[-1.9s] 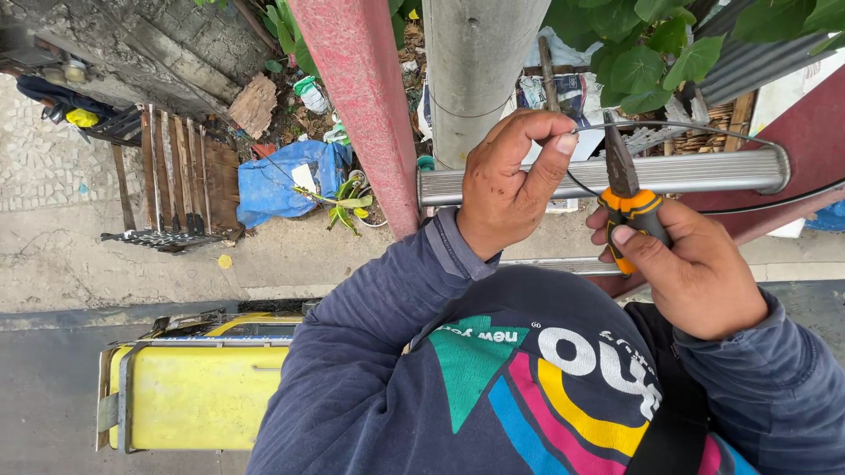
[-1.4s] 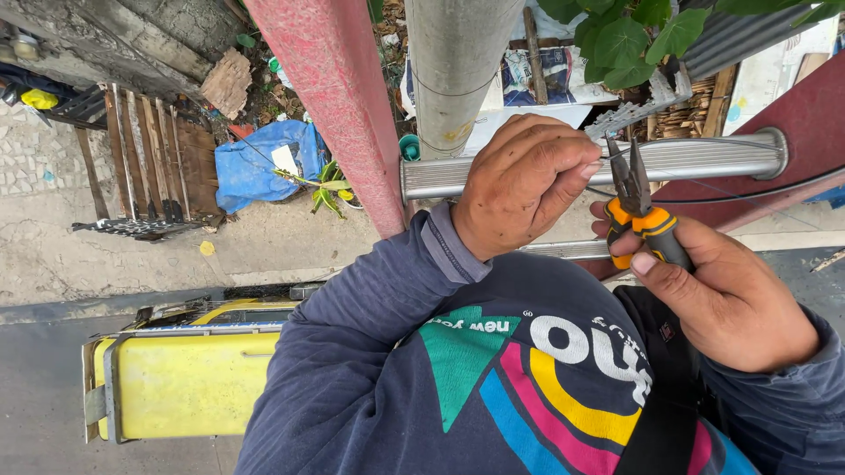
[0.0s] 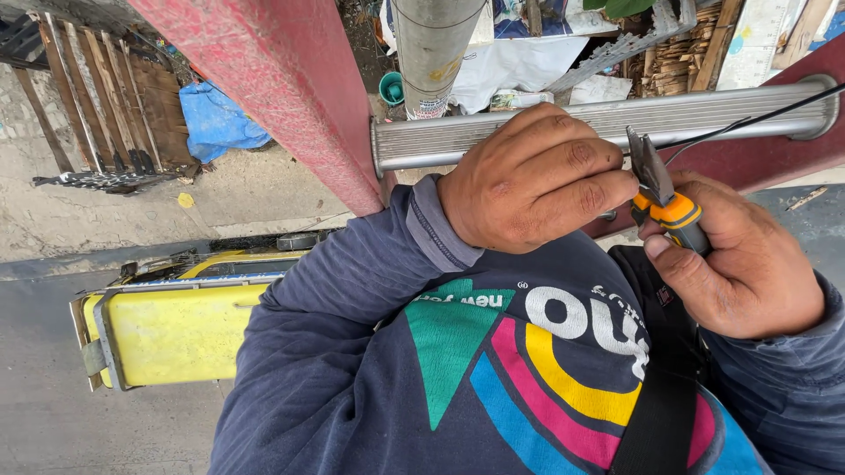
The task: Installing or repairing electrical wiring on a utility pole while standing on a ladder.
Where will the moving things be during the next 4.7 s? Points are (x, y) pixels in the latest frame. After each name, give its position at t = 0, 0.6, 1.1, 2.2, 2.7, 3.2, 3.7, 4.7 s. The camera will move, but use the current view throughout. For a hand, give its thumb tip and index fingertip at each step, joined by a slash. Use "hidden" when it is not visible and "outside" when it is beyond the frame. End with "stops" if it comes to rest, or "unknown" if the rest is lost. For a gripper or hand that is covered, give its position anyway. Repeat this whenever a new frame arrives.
orange and grey long-nose pliers: (664, 205) (666, 197) (728, 190) outside outside (672, 184) (659, 162) (646, 182)
thin black cable: (706, 136) (713, 128) (818, 142) (539, 169) (647, 173) outside (554, 15) (535, 29)
left hand: (600, 194)/(635, 177) (601, 198)/(635, 168) (627, 162)/(653, 117) (597, 63)/(614, 56) (586, 73)/(597, 60) (617, 112)/(630, 92) (631, 143)/(641, 121) (627, 179)/(652, 147)
right hand: (649, 242)/(652, 224) (628, 207)/(641, 199) (676, 192)/(697, 180) (829, 268)/(813, 229) outside/(821, 271) (671, 255)/(649, 234) (660, 245)/(630, 211) (660, 256)/(624, 217)

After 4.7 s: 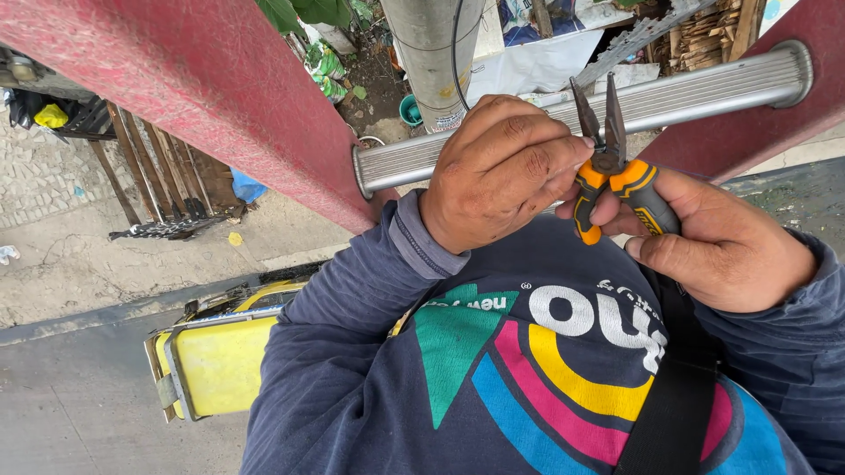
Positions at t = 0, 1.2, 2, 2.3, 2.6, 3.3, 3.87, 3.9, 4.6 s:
orange and grey long-nose pliers: (613, 172) (557, 178) (651, 87) outside outside outside outside outside outside
thin black cable: (454, 55) outside outside outside outside outside outside outside outside
left hand: (577, 175)/(585, 143) (537, 160)/(533, 158) (531, 144)/(520, 136) (507, 145)/(493, 134) (476, 133)/(456, 130) (577, 39)/(576, 25) (519, 51)/(527, 30) (521, 58)/(529, 37) (527, 62)/(537, 44)
right hand: (641, 243)/(598, 209) (550, 238)/(574, 218) (631, 160)/(636, 135) (638, 61)/(628, 57) (607, 52)/(585, 43) (774, 9)/(708, 56) (752, 28)/(702, 36) (746, 25)/(702, 43) outside

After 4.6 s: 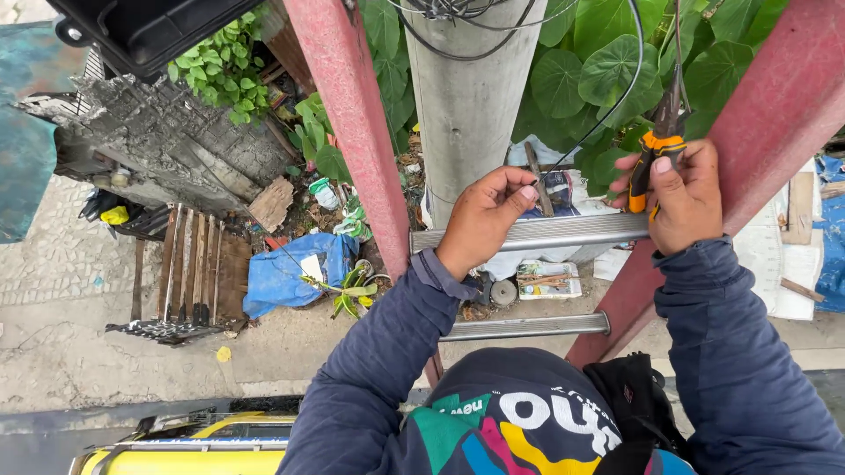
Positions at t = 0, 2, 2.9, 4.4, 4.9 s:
orange and grey long-nose pliers: (663, 142) (834, 386) hidden hidden hidden
thin black cable: (594, 128) (540, 132) (525, 114) stops
left hand: (530, 193)/(537, 184) (514, 182)/(511, 175) (504, 179)/(501, 173) (504, 206)/(504, 200) (507, 205)/(508, 198)
right hand: (663, 160)/(665, 156) (752, 361)/(794, 366) (665, 471)/(637, 460) unknown

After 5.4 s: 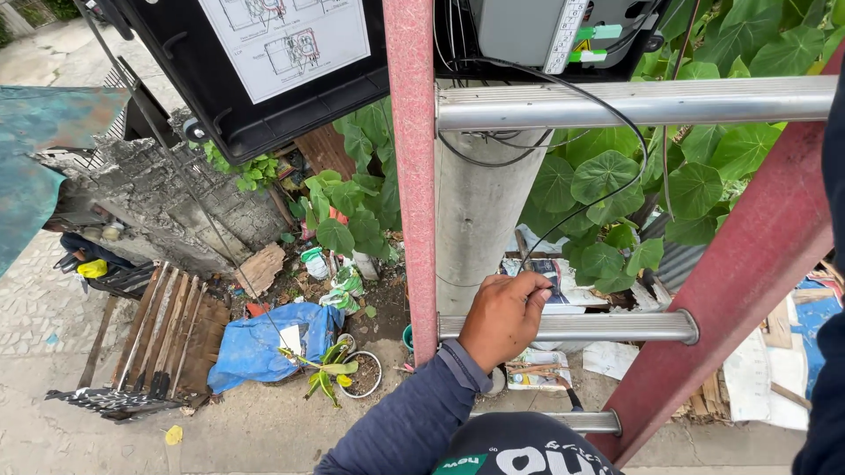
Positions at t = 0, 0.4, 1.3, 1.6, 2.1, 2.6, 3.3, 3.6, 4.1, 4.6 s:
thin black cable: (576, 215) (560, 205) (545, 240) (540, 250) (633, 256) (630, 254) (652, 252) (661, 253) (665, 243) (667, 246)
left hand: (547, 293)/(545, 287) (550, 273)/(547, 265) (541, 321)/(541, 282) (455, 425)/(462, 422) outside/(392, 470) outside/(396, 474) outside outside outside outside

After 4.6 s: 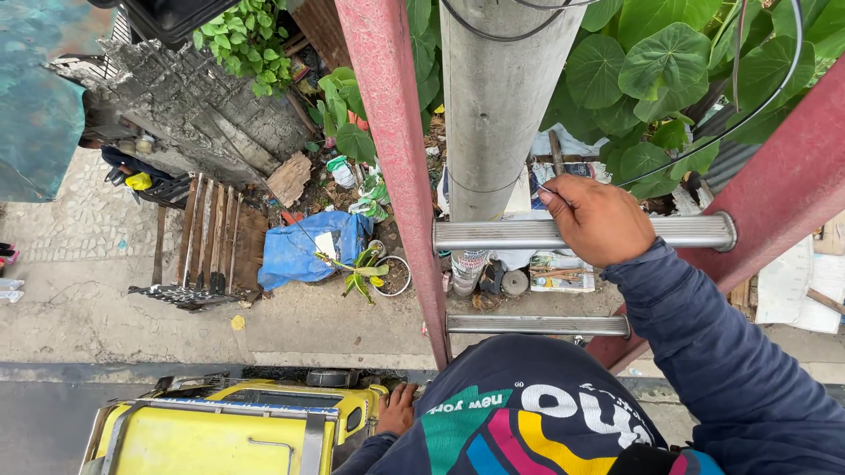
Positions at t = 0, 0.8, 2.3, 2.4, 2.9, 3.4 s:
thin black cable: (687, 156) (681, 155) (657, 120) (619, 160) (605, 114) (636, 114)
clear packets of green fiber connectors: hidden hidden (502, 251) (522, 218) (553, 200) (535, 207)
left hand: (419, 409)/(419, 393) (418, 423)/(416, 405) (487, 226)/(500, 202) (511, 195)/(522, 171) (557, 182)/(550, 153) (548, 217)/(556, 170)
right hand: (543, 198)/(548, 196) (544, 199)/(549, 198) (570, 177)/(565, 178) (590, 180)/(579, 180) (566, 200)/(577, 181) (561, 223)/(565, 161)

